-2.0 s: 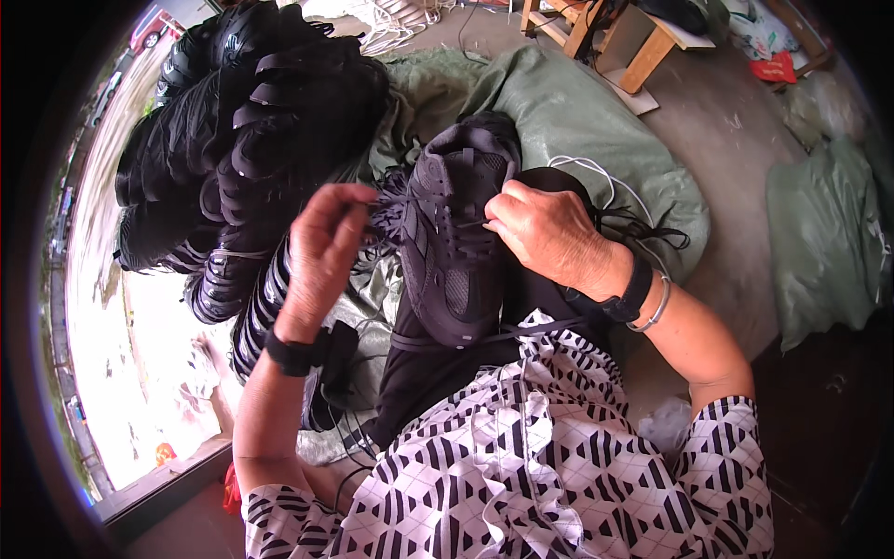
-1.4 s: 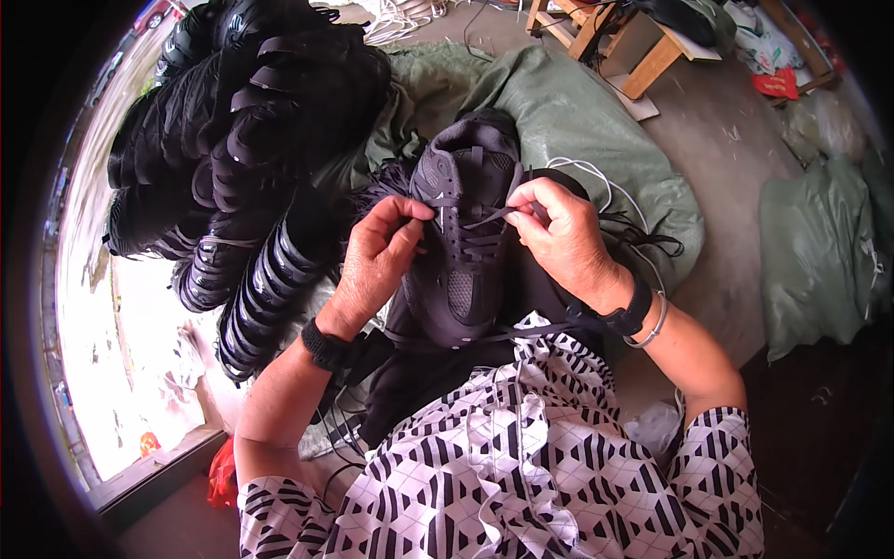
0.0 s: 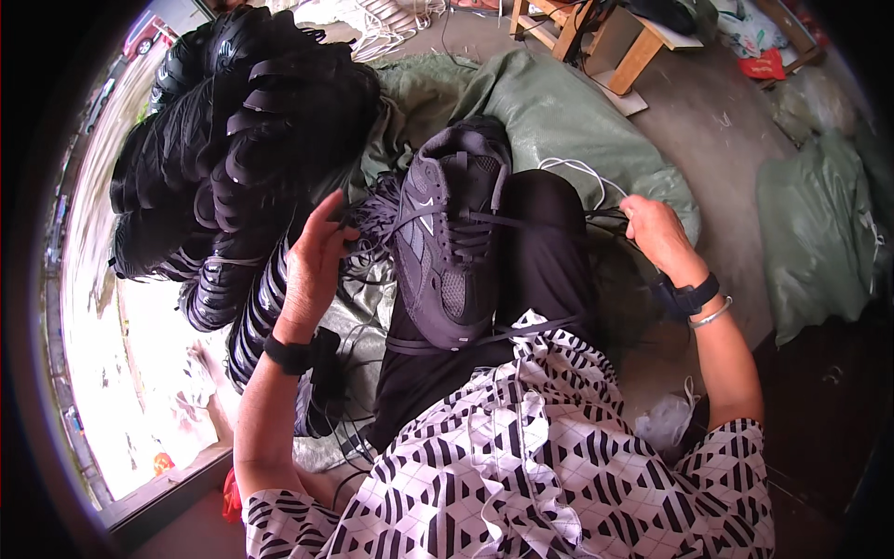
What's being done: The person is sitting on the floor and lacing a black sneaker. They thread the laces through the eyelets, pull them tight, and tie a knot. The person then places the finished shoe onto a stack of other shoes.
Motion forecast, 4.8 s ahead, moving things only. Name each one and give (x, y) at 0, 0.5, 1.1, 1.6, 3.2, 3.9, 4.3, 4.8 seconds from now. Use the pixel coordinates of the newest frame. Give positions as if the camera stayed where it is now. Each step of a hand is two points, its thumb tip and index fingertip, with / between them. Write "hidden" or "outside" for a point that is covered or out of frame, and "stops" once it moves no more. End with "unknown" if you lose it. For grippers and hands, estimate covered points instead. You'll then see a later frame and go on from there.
black shoelace: (468, 226) (466, 229) (467, 230) (464, 231) (536, 196) (458, 233) (455, 240) (483, 195)
left hand: (339, 233)/(341, 200) (418, 223)/(420, 230) (421, 213)/(420, 226) (429, 203)/(429, 184) (497, 218)/(482, 205) (405, 230)/(408, 215) (407, 224)/(410, 204) (453, 216)/(434, 205)
right hand: (618, 214)/(616, 211) (514, 219)/(518, 222) (506, 217)/(505, 218) (508, 207)/(508, 202) unknown

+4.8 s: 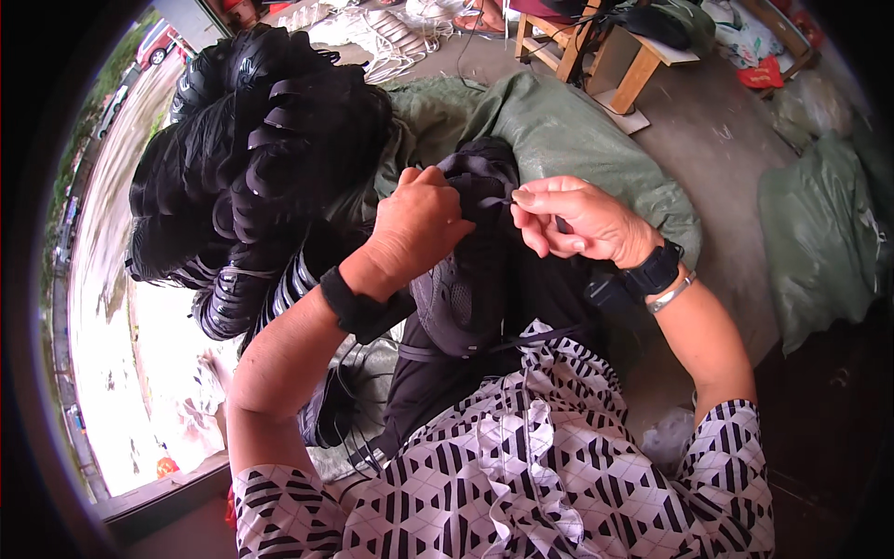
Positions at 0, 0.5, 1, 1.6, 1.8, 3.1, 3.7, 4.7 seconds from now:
black shoelace: (489, 210) (484, 223) (509, 188) (451, 237) (469, 232) (470, 242) (476, 236) (466, 200)
left hand: (462, 231)/(444, 221) (433, 224)/(420, 215) (496, 144)/(507, 168) (180, 242)/(186, 238) (273, 199)/(284, 196) (433, 218)/(432, 196) (453, 234)/(442, 220) (484, 176)/(496, 170)
right hand: (522, 188)/(523, 213) (821, 156)/(826, 159) unknown

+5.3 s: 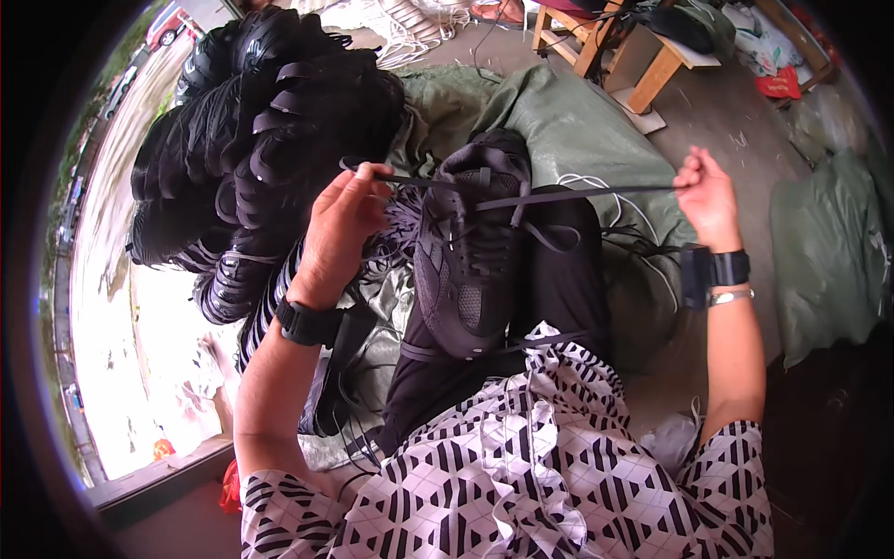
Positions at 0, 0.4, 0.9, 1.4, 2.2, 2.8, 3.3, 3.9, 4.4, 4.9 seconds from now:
black shoelace: (486, 212) (480, 222) (477, 228) (475, 237) (479, 237) (476, 234) (476, 238) (475, 241) (478, 241) (482, 242)
left hand: (362, 169)/(384, 172) (266, 175)/(281, 162) (245, 176)/(258, 166) (237, 197)/(248, 184) (423, 193)/(425, 210) (435, 214)/(435, 224) (447, 203)/(434, 205) (446, 206)/(442, 216) (450, 196)/(446, 220) (432, 216)/(433, 235)
right hand: (700, 147)/(689, 150) (543, 183)/(537, 175) (526, 208)/(533, 216) (525, 215)/(529, 208) (518, 133)/(527, 137) (505, 202)/(515, 203) (475, 210)/(463, 200) (470, 210)/(460, 200) (486, 194)/(487, 190) (547, 193)/(556, 198)

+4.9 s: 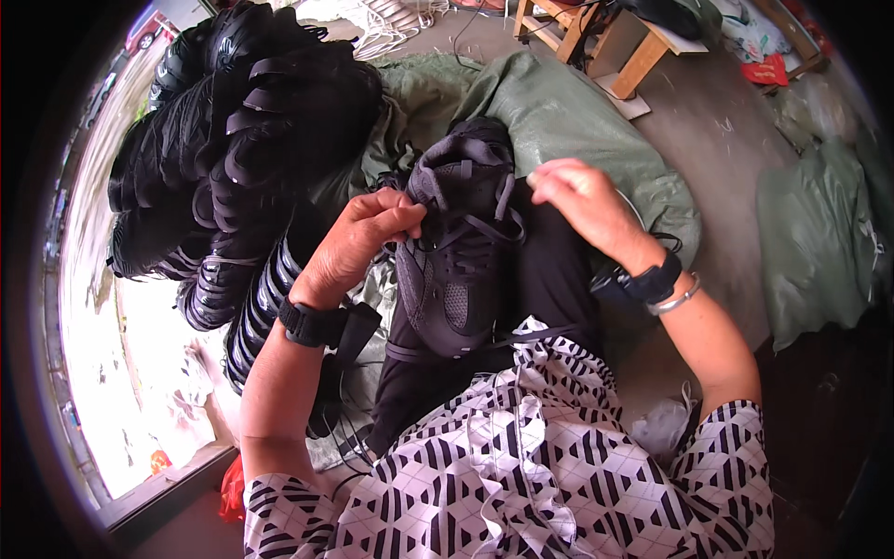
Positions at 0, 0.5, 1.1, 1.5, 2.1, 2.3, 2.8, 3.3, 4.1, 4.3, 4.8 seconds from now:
black sneaker upper: (455, 252) (456, 248) (432, 254) (412, 253) (400, 249) (415, 254) (423, 262) (322, 270) (348, 390) (350, 386) (347, 365)
black shoelace: (469, 235) (468, 230) (436, 238) (401, 245) (379, 252) (405, 247) (434, 236) (328, 208) (320, 379) (326, 372) (316, 357)
left hand: (417, 209)/(418, 229) (417, 197)/(418, 213) (348, 174)/(374, 176) (353, 167)/(374, 162) (341, 159)/(360, 155) (382, 133)/(416, 144) (341, 232)/(392, 218) (273, 248)/(312, 212) (319, 402)/(337, 393) (325, 396)/(344, 388) (307, 377)/(325, 367)
right hand: (536, 182)/(545, 187) (526, 223)/(529, 212) (495, 225)/(497, 222) (488, 187)/(471, 181) (483, 145)/(466, 156) (457, 146)/(444, 155) (492, 116)/(454, 135) (474, 137)/(472, 135) (579, 162)/(578, 165) (579, 161)/(576, 164) (586, 162)/(583, 163)

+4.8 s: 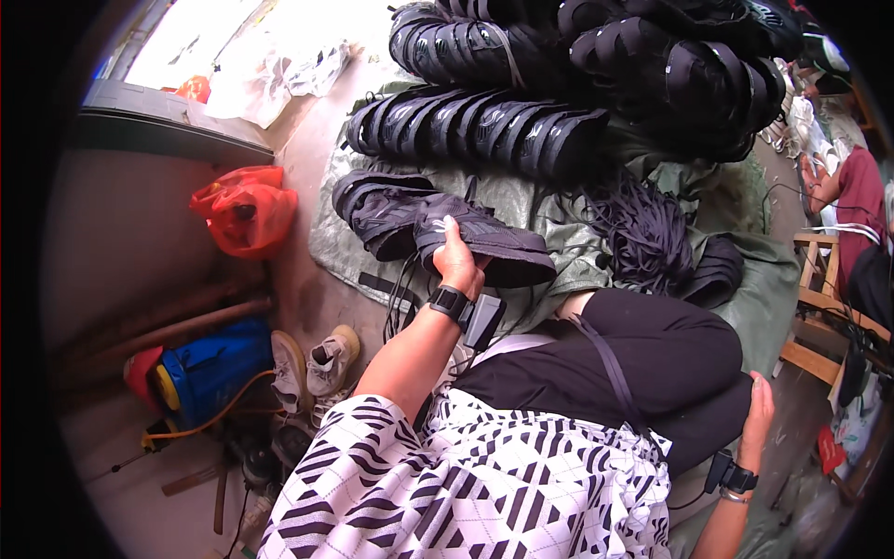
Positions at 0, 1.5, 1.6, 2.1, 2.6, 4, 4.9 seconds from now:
black sneaker upper: (481, 245) (454, 211) (462, 210) (459, 219) (467, 232) (435, 206) (443, 210)
black shoelace: (472, 210) (451, 174) (454, 173) (455, 185) (456, 197) hidden hidden
left hand: (447, 213)/(463, 222) (446, 191)/(433, 200) (433, 188)/(437, 195) (403, 212)/(419, 220) (412, 229)/(432, 239) (387, 186)/(404, 192) (443, 232)/(436, 238)

